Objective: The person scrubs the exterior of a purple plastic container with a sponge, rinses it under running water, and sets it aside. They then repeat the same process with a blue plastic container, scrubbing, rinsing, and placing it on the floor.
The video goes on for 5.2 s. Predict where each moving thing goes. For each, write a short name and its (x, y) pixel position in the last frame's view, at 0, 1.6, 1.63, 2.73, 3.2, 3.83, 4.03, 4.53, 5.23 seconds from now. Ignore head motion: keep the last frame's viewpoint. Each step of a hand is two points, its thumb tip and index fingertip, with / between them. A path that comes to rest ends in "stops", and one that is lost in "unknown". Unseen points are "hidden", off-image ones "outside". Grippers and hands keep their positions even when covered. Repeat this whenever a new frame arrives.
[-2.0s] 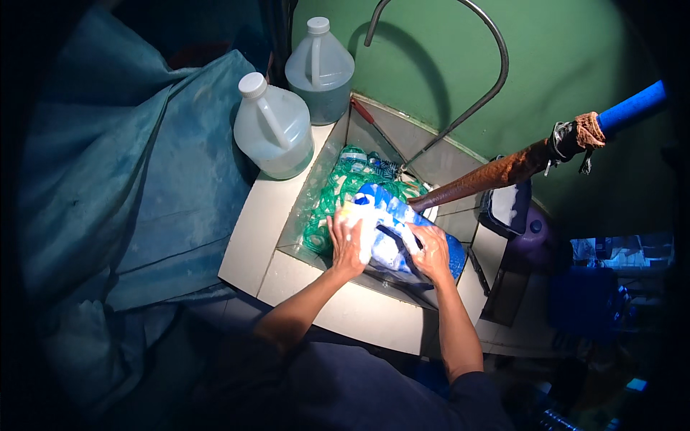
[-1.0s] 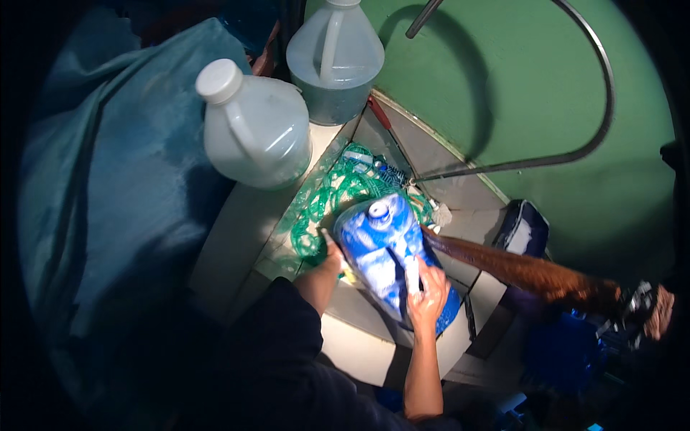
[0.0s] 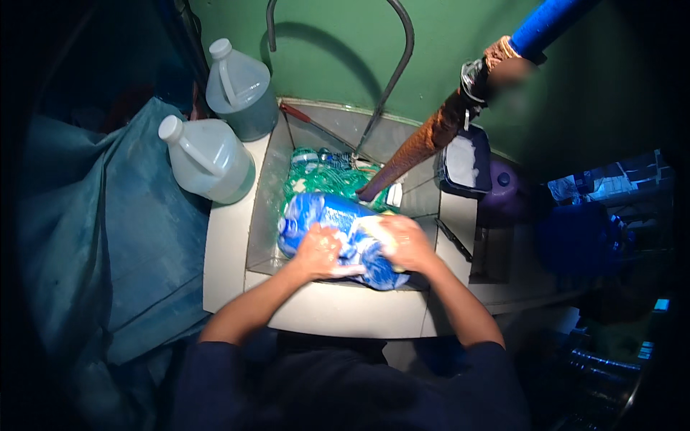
blue plastic water container: (340, 237) (319, 239) (321, 240) (365, 231) (360, 224) (360, 227) (363, 227) (359, 228) (369, 227)
yellow sponge: (388, 242) (380, 262) (376, 262) (459, 160) stops
blue hose with brown cloth sleeve: (442, 127) (442, 127) (442, 127) (440, 130) (438, 132) (414, 134) (432, 132) (417, 136) (425, 142)
round blue screw lid: (383, 269) (370, 244) (370, 241) (411, 232) (414, 226) (421, 216) (415, 228) stops
left hand: (360, 269)/(341, 248) (314, 268)/(284, 267) (321, 263)/(289, 262) (330, 201)/(322, 185) (311, 184)/(312, 197) (316, 201)/(319, 188) (310, 207)/(319, 196) (309, 199)/(318, 187) (357, 212)/(364, 196)
right hand: (376, 244)/(370, 227) (392, 242)/(391, 223) (392, 246)/(394, 226) (326, 178)/(333, 182) (318, 184)/(326, 183) (310, 195)/(302, 181) (323, 193)/(329, 180) (315, 195)/(315, 182) (330, 199)/(336, 192)

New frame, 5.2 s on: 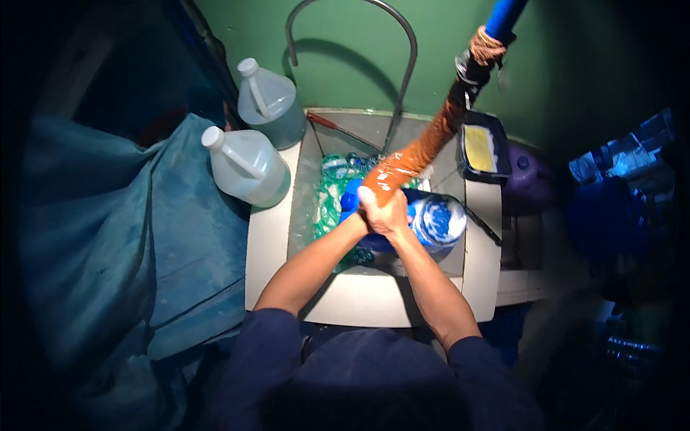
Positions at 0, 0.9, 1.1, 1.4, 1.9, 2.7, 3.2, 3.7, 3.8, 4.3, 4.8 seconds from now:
blue plastic water container: (401, 221) (369, 202) (384, 200) (367, 211) (385, 217) (369, 209) (368, 212) (372, 210) (372, 207) (371, 208) (383, 209)
blue hose with brown cloth sleeve: (440, 129) (426, 124) (411, 124) (445, 115) (439, 121) (465, 115) (459, 115) (464, 116) (461, 113) (464, 121) (456, 116)
round blue screw lid: (440, 221) (397, 153) (412, 158) (407, 200) (434, 206) (414, 207) (416, 215) (415, 210) (414, 209) (417, 218) (433, 202)
left hand: (388, 207)/(394, 192) (378, 171)/(358, 188) (378, 173)/(361, 186) (388, 208)/(364, 210) (392, 215)/(389, 199) (382, 213)/(375, 197) (382, 215)/(372, 207) (385, 214)/(373, 207) (385, 209)/(373, 203) (379, 206)/(375, 202) (388, 206)/(381, 201)
right hand: (362, 194)/(368, 188) (378, 212)/(388, 204) (353, 215)/(364, 209) (416, 175)/(422, 175) (349, 187)/(359, 177) (416, 178)/(422, 188) (413, 178)/(420, 176) (404, 192)/(417, 180) (401, 204)/(416, 181) (413, 233)/(403, 208) (379, 207)/(383, 191)

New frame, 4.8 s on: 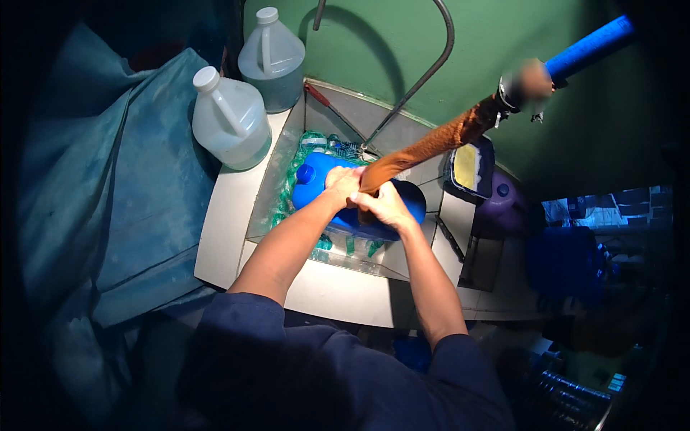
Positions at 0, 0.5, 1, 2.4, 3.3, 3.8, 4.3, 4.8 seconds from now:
blue plastic water container: (356, 199) (347, 203) (349, 203) (356, 215) (395, 205) (448, 231) (443, 242) (447, 247)
blue hose with brown cloth sleeve: (461, 129) (459, 128) (445, 125) (469, 138) (496, 106) stops
round blue screw lid: (408, 205) (393, 216) (392, 219) hidden hidden hidden hidden hidden
left hand: (363, 198)/(356, 190) (358, 211)/(356, 196) (352, 207)/(347, 199) (348, 218)/(339, 198) (369, 146)/(366, 146) (349, 213)/(357, 208) (354, 202)/(359, 212) (414, 133)/(438, 137)
right hand: (357, 197)/(363, 182) (395, 184)/(403, 183) (387, 182)/(395, 181) (441, 205)/(437, 189) (414, 235)/(421, 217) (540, 285)/(527, 235) (535, 291)/(528, 239) (535, 275)/(526, 239)

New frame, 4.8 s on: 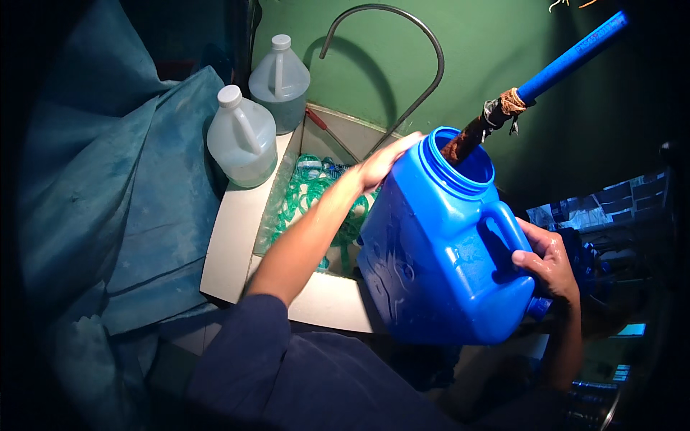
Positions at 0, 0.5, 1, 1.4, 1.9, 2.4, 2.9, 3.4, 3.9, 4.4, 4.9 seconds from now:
blue plastic water container: (444, 246) (411, 227) (424, 234) (420, 238) (420, 206) (405, 209) (384, 214) (383, 230) (428, 216) (457, 240) (449, 241)
blue hose with brown cloth sleeve: (480, 129) (480, 129) (480, 129) (480, 129) (480, 129) (480, 129) (456, 132) (435, 131) (492, 121) stops
left hand: (410, 151)/(429, 154) (393, 126)/(410, 110) (346, 122)/(367, 110) (363, 202)/(371, 201) (387, 201)/(396, 208) (336, 182)/(301, 179) (346, 208)/(306, 191) (377, 206)/(365, 166) (445, 178)/(432, 142) (416, 151)/(412, 123) (349, 124)/(361, 123)
right hand: (523, 259)/(511, 232) (446, 320)/(428, 306) (453, 329)/(446, 316) (496, 339)/(524, 291) (469, 305)/(519, 219) (505, 278)/(497, 260) (390, 156)/(370, 157) (353, 187)/(374, 161) (439, 268)/(437, 255) (468, 317)/(454, 301) (480, 315)/(471, 306)

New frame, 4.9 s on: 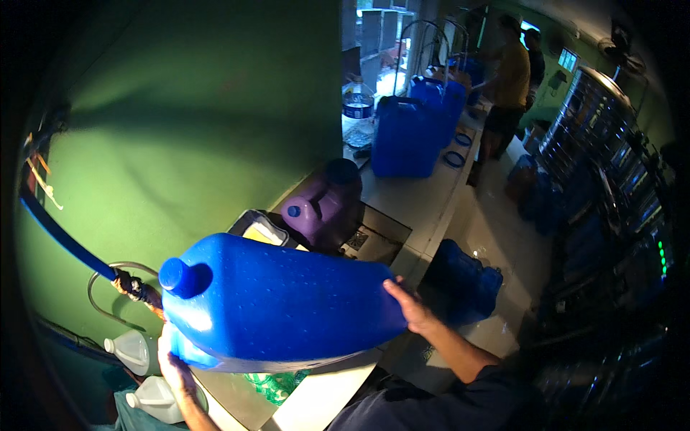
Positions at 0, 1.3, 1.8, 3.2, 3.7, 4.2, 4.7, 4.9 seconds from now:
blue plastic water container: (282, 304) (275, 328) (334, 323) (352, 281) (381, 277) (367, 288) (354, 298) (351, 297)
round blue screw lid: hidden hidden hidden (317, 363) (333, 346) (343, 335) (256, 325) (258, 320)
left hand: (163, 345)/(170, 328) (198, 369)/(188, 354) (328, 301)/(254, 249) (279, 318)/(286, 315) (305, 313)/(308, 307) (344, 345)/(343, 341) (276, 333)/(268, 322) (275, 324)/(266, 318)
right hand: (389, 286)/(384, 280) (411, 324)/(402, 290) (386, 287)/(359, 230) (374, 263)/(359, 214) (411, 247)/(404, 211) (408, 271)/(406, 226) (383, 283)/(383, 244) (380, 284)/(381, 244)

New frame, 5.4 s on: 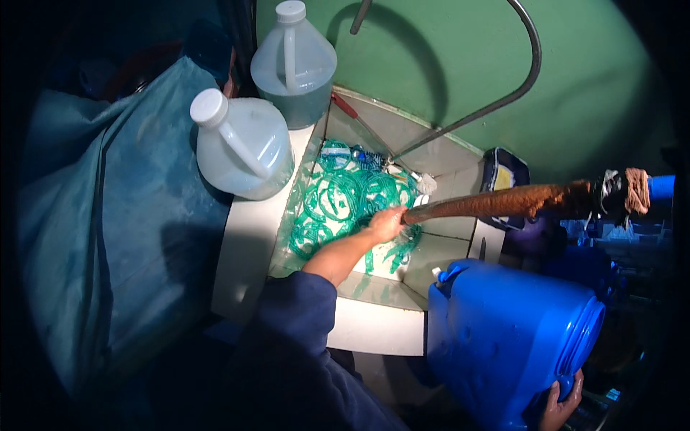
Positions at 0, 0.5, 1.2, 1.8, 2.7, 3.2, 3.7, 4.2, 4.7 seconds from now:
blue plastic water container: (512, 339) (520, 349) (508, 348) (552, 382) (509, 287) (517, 280) stops
round blue screw lid: (413, 217) (436, 250) (574, 343) (614, 343) (542, 294) (554, 283) (554, 283) hidden hidden
blue plastic water container: hidden hidden (442, 367) (442, 367) (442, 367) (442, 367) (415, 382) (505, 405) (423, 281)
left hand: (407, 224)/(406, 211) (421, 215)/(419, 228) (588, 278)/(593, 244) (515, 341)/(525, 340) (449, 353)/(468, 335) (419, 334)/(449, 315) (422, 341)/(446, 321) (450, 364)/(466, 333) (359, 281)/(357, 229)
right hand: (554, 381)/(571, 368) (553, 379)/(583, 349) (560, 343)/(582, 322) (593, 382)/(597, 373) (521, 271)/(524, 275) (447, 363)/(450, 372) (413, 394)/(414, 394) (486, 419)/(496, 414) (433, 301)/(438, 278)

